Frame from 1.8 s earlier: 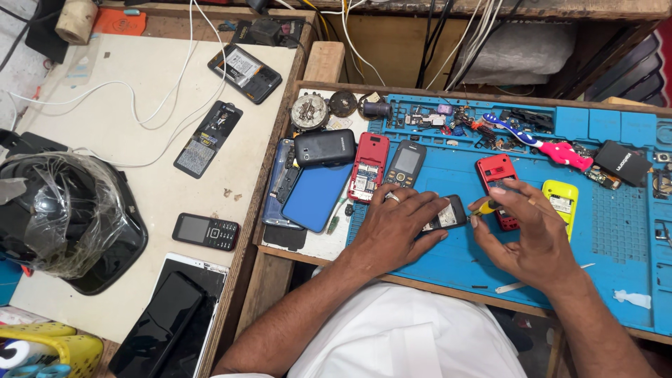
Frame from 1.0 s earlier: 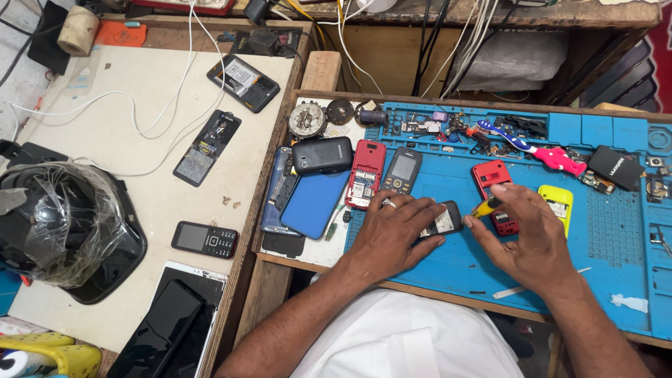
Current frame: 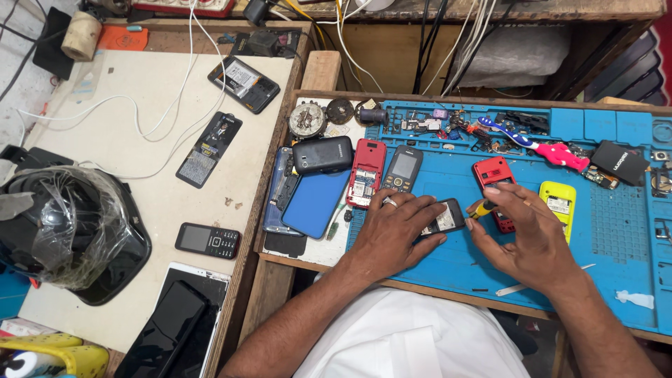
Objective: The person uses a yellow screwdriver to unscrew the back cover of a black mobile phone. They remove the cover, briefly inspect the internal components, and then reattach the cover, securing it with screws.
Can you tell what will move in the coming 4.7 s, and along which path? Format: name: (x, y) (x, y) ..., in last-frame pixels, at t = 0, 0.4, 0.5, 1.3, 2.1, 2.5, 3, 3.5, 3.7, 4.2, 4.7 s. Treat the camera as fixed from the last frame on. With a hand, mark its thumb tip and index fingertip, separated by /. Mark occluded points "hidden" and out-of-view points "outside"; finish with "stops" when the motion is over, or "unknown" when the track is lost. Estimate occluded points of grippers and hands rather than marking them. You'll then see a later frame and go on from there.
yellow and black screwdriver: (485, 208) (485, 207) (484, 209) (487, 202) (500, 196) (495, 197) (487, 209) (484, 206) stops
right hand: (470, 226)/(490, 193) (471, 225)/(491, 192) (471, 227)/(489, 194) (472, 222)/(500, 179) (483, 217)/(519, 166) (481, 218)/(514, 168) (467, 224)/(496, 193) (469, 225)/(493, 192) stops

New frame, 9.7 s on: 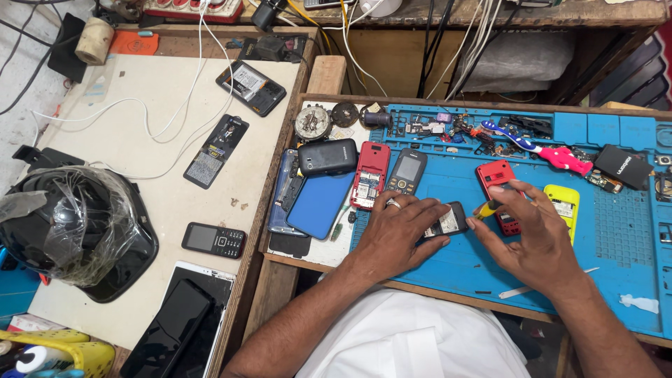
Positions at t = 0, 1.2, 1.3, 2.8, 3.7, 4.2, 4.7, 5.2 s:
yellow and black screwdriver: (486, 209) (491, 207) (492, 206) (508, 201) (501, 198) (615, 182) hidden hidden
left hand: (446, 243)/(445, 209) (447, 244)/(447, 210) (446, 244)/(447, 210) (446, 242)/(449, 209) (446, 244)/(443, 220) (443, 247)/(440, 222) stops
right hand: (473, 227)/(494, 193) (473, 223)/(503, 187) (475, 221)/(505, 184) (487, 218)/(524, 172) (482, 218)/(514, 166) (569, 209)/(586, 196) (635, 310)/(644, 303) (628, 318)/(634, 310)

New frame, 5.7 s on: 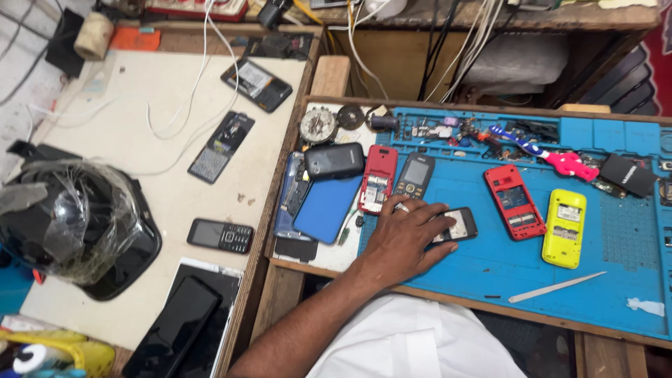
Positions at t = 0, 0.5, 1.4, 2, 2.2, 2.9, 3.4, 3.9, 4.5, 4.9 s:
yellow and black screwdriver: hidden hidden (517, 199) (506, 213) (503, 217) (505, 218) (497, 221) (504, 213) (508, 209) (505, 214)
left hand: (453, 249)/(449, 224) (459, 248)/(457, 224) (461, 247)/(465, 204) (457, 246)/(459, 204) stops

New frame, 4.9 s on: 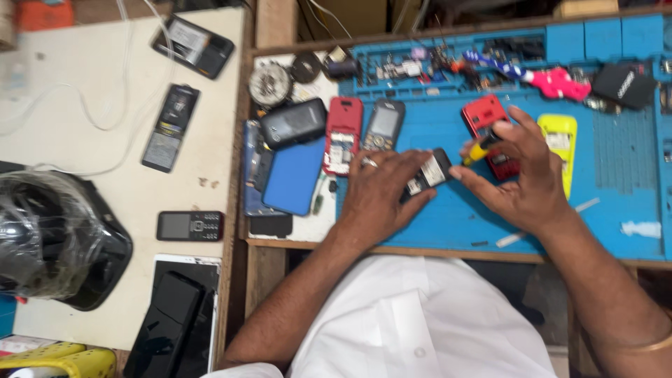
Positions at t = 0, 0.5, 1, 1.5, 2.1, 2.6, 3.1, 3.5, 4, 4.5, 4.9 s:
right hand: (461, 169)/(499, 126) (462, 165)/(497, 125) (459, 167)/(491, 131) (456, 170)/(482, 132) (461, 164)/(501, 124) (460, 165)/(495, 127) (457, 165)/(486, 134) (458, 165)/(489, 131) (456, 165)/(491, 125) stops

